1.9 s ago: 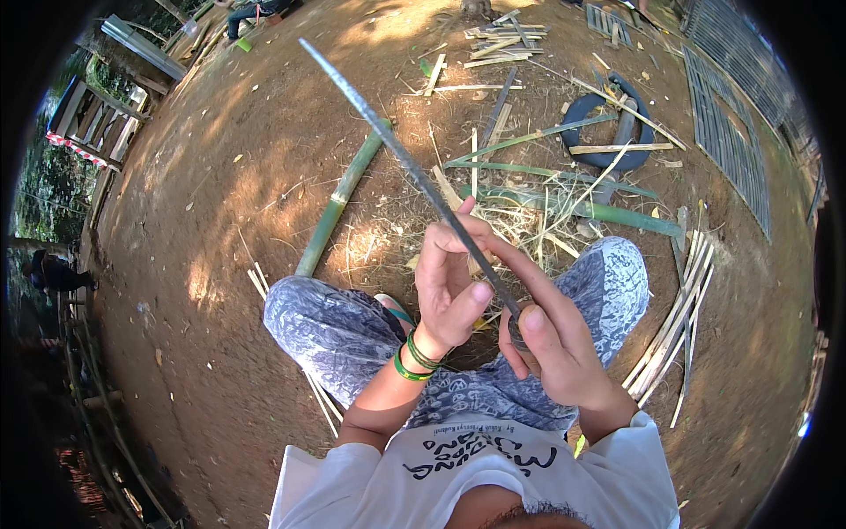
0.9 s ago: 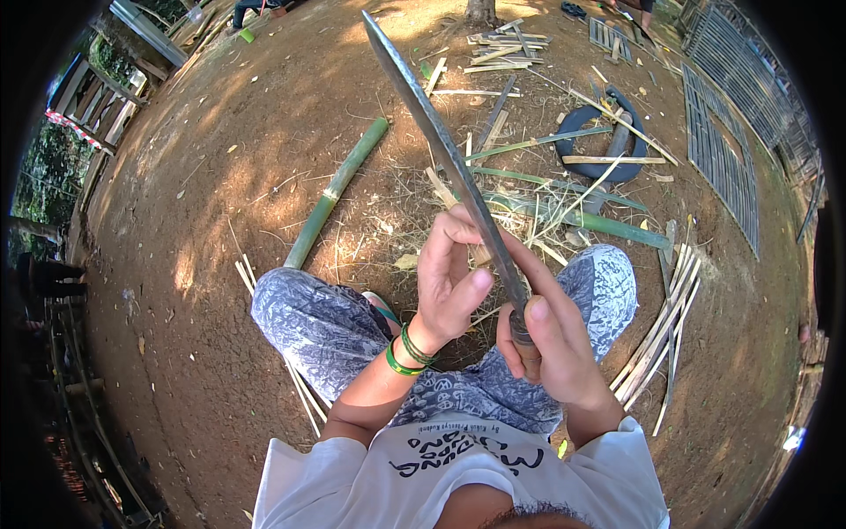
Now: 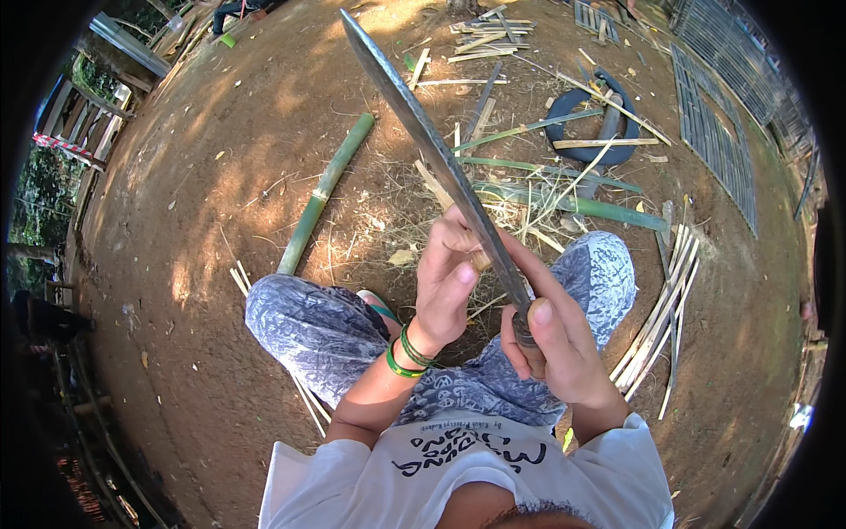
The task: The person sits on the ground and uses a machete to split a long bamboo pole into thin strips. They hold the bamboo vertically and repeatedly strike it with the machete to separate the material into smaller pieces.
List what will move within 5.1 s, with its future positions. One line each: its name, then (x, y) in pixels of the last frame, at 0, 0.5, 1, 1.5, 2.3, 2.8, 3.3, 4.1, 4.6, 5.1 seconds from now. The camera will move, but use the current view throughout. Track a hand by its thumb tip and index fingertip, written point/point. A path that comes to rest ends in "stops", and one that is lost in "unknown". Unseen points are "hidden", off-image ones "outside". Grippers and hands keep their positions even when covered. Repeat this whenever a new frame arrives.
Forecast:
machete with wooden handle: (447, 172) (439, 176) (408, 203) (400, 210) (413, 203) (447, 179) (564, 168) (588, 172) (602, 63) outside
wider dark green bamboo strip: (438, 189) (437, 193) (438, 193) (441, 190) (442, 190) (439, 193) (432, 223) (440, 219) (465, 173) (472, 115)
narrow green bamboo strip: (301, 386) (301, 386) (301, 386) (301, 386) (301, 386) (301, 386) (301, 386) (274, 332) (253, 328) (174, 299)
left hand: (467, 269)/(483, 237) (484, 290)/(488, 235) (487, 286)/(482, 245) (483, 286)/(484, 248) (484, 288)/(483, 250) (490, 290)/(488, 241) (520, 297)/(516, 265) (311, 392)/(303, 391) (281, 403)/(280, 402) (192, 370)/(192, 366)
right hand: (537, 296)/(501, 241) (532, 316)/(507, 243) (503, 329)/(502, 249) (507, 335)/(504, 249) (517, 329)/(498, 250) (538, 306)/(499, 252) (512, 310)/(517, 260) (567, 247)/(555, 223) (552, 165)/(555, 148) (514, 75)/(524, 74)

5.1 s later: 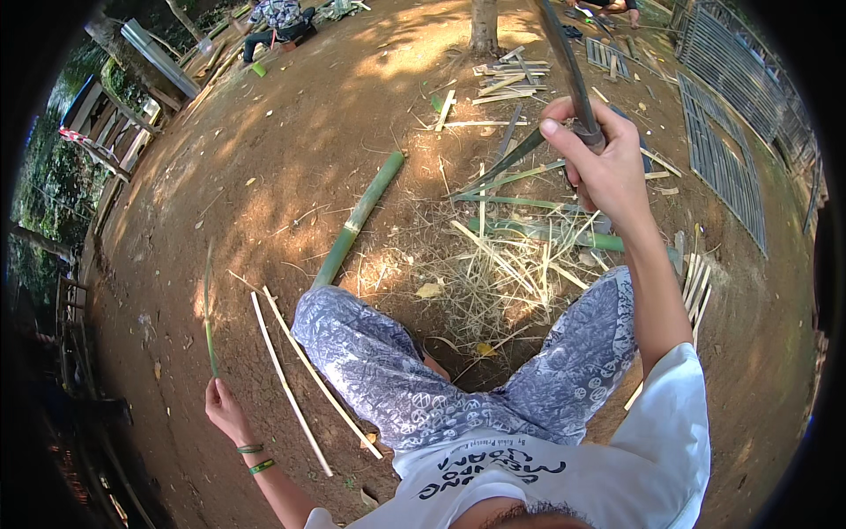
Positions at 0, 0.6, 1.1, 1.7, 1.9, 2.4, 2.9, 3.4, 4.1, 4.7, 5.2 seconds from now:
machete with wooden handle: (566, 60) (592, 17) (625, 22) (593, 28) (574, 21) (591, 25) (627, 6) (602, 9) outside outside outside
wider dark green bamboo strip: (509, 159) (524, 130) (534, 136) (496, 163) (490, 164) (501, 150) (512, 98) (513, 139) (489, 139) (481, 167) (462, 128)
narrow green bamboo strip: (208, 311) (496, 62) (553, 91) (524, 125) (499, 119) (490, 164) (519, 144) (527, 173) (504, 174) (491, 188) (461, 121)
left hand: (217, 381)/(217, 379) (452, 204)/(456, 185) (468, 257)/(470, 250) (504, 40)/(483, 10) (502, 32)/(494, 14) (480, 130)/(488, 109) (487, 117)/(484, 72) (483, 143)/(484, 101) (461, 129)/(446, 70) (463, 138)/(444, 89) (455, 147)/(425, 112)
right hand: (544, 126)/(551, 124) (554, 73)/(551, 71) (575, 70)/(569, 70) (507, 94)/(516, 94) (493, 108)/(501, 109) (513, 113)/(506, 102) (537, 45)/(515, 37) (532, 84)/(514, 81) (503, 55)/(486, 54) (495, 70)/(480, 68) (483, 84)/(464, 66)

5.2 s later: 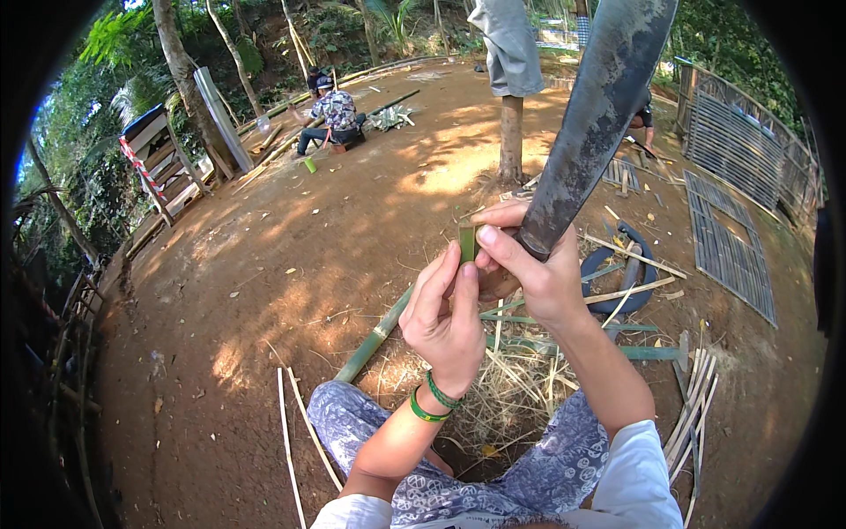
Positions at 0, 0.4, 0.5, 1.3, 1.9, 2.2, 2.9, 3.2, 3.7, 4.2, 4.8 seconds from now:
machete with wooden handle: (591, 132) (614, 149) (616, 149) (604, 136) (493, 151) (480, 188) (490, 193) (462, 211) (473, 204) (451, 219) (470, 225)
wider dark green bamboo strip: (473, 258) (476, 260) (477, 260) (484, 266) (437, 238) (423, 214) (417, 199) (417, 201) (417, 212) (405, 206) (410, 214)
narrow green bamboo strip: (467, 258) (470, 260) (470, 260) (475, 266) (429, 242) (415, 219) (409, 205) (409, 207) (409, 216) (397, 209) (402, 219)
left hand: (470, 270)/(452, 246) (467, 277)/(456, 252) (465, 278)/(456, 251) (476, 272)/(467, 241) (409, 194)/(397, 169) (386, 169)/(373, 145) (381, 167)/(364, 145) (386, 172)/(366, 150) (382, 169)/(364, 148) (354, 146)/(333, 131) (378, 179)/(359, 157)
right hand: (485, 232)/(476, 219) (489, 241)/(481, 227) (490, 241)/(481, 227) (495, 239)/(484, 226) (462, 234)/(456, 219) (445, 254)/(448, 243) (442, 259)/(455, 254) (438, 264)/(450, 259) (430, 265)/(445, 263) (435, 266)/(448, 267) (430, 276)/(443, 272)

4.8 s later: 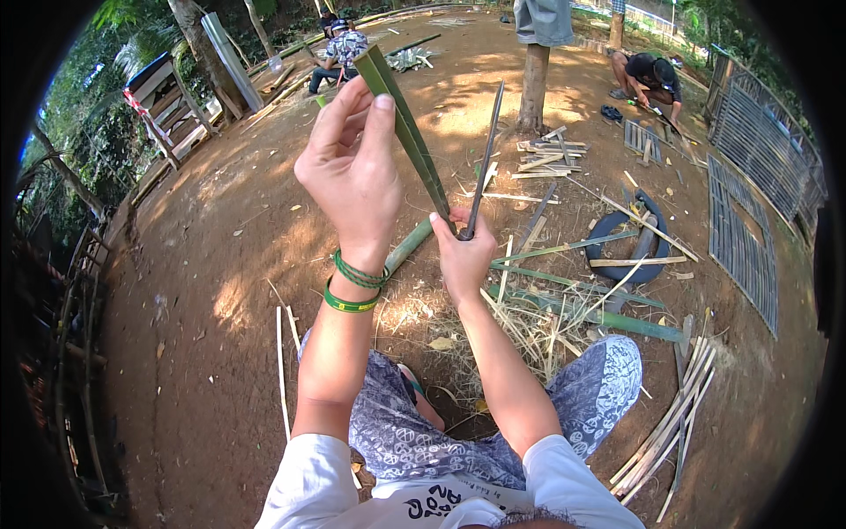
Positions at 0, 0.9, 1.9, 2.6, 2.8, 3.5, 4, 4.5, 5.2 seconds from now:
machete with wooden handle: (485, 165) (496, 174) (492, 187) (480, 201) (479, 212) (490, 218) (496, 220) (492, 217) (486, 216)
wider dark green bamboo strip: (419, 145) (491, 228) (490, 240) (482, 251) (473, 258) stops
narrow green bamboo strip: (410, 149) (487, 229) (486, 242) (479, 253) (471, 258) (472, 256) (481, 318) stops
left hand: (382, 100)/(363, 77) (481, 239)/(480, 222) (483, 250)/(486, 235) (479, 261)/(484, 247) (479, 271)/(483, 258) (487, 281)/(488, 263) (472, 314)/(475, 298) (490, 277)/(491, 261) (487, 275)/(490, 264)
right hand: (437, 215)/(452, 213) (551, 246)/(509, 226) (535, 253)/(506, 232) (516, 271)/(504, 248) (511, 284)/(505, 259) (520, 288)/(504, 266) (526, 285)/(509, 264) (521, 286)/(504, 264) (516, 285)/(507, 263)

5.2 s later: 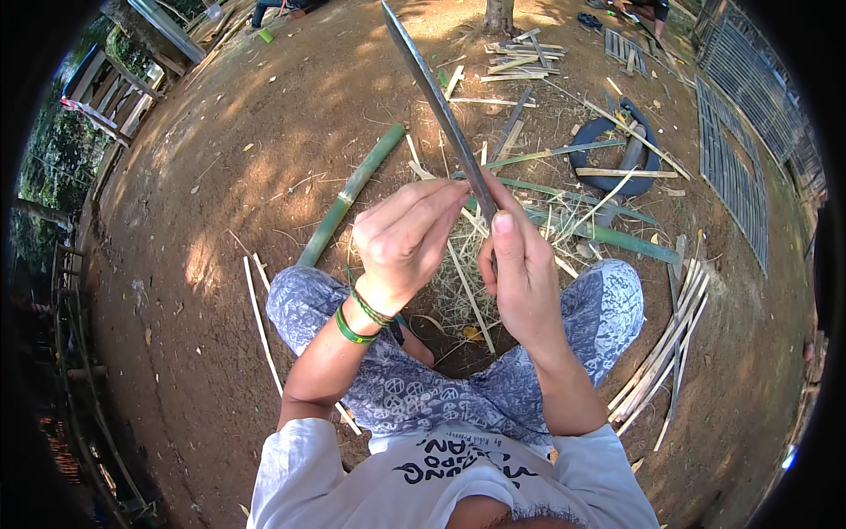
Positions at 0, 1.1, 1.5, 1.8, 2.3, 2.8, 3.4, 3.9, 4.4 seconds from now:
machete with wooden handle: (449, 126) (480, 121) (474, 110) (472, 113) (436, 116) (456, 108) (416, 146) (410, 143) (390, 145)
wider dark green bamboo strip: (443, 185) (451, 180) (448, 177) (452, 178) (441, 171) (415, 154) (407, 149) (415, 144) (392, 142)
left hand: (458, 202)/(461, 188) (487, 199)/(495, 187) (478, 192)/(486, 181) (490, 210)/(501, 200) (454, 201)/(458, 190) (411, 172)/(408, 163) (408, 167)/(404, 155) (407, 164)/(404, 155) (381, 161)/(376, 152)
right hand: (499, 216)/(483, 184) (529, 204)/(512, 185) (519, 196)/(501, 185) (511, 180)/(496, 173) (484, 183)/(490, 153) (500, 197)/(491, 157) (473, 219)/(468, 190) (465, 210)/(474, 179) (434, 182)/(444, 172)

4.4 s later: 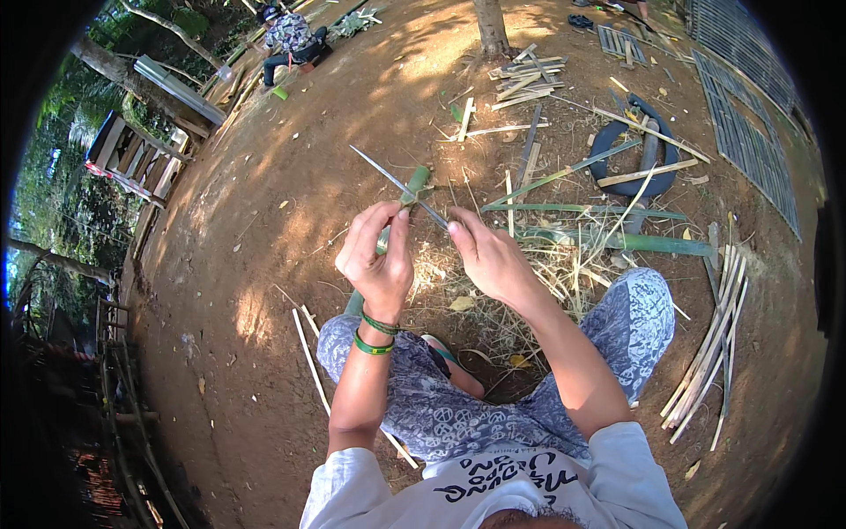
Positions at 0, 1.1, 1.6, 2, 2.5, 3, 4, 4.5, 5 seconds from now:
machete with wooden handle: (412, 196) (432, 185) (421, 178) (410, 194) (423, 233) (440, 242) (444, 262) (428, 258) (484, 248)
wider dark green bamboo strip: (411, 197) (420, 160) (396, 152) (385, 164) (402, 174) (416, 183) (397, 178) (314, 194) (199, 179)
left hand: (404, 215)/(397, 208) (427, 120)/(410, 139) (361, 72)/(351, 108) (334, 32)/(362, 56) (379, 70)/(395, 55) (419, 188)/(407, 189) (411, 187)/(399, 198) (334, 190)/(332, 189) (70, 197)/(76, 196)
right hand: (457, 226)/(467, 212) (458, 213)/(463, 212) (447, 208)/(454, 218) (440, 226)/(445, 247) (444, 245)/(457, 272) (461, 254)/(470, 277) (459, 277)/(465, 301) (446, 274)/(461, 296) (488, 276)/(500, 295)

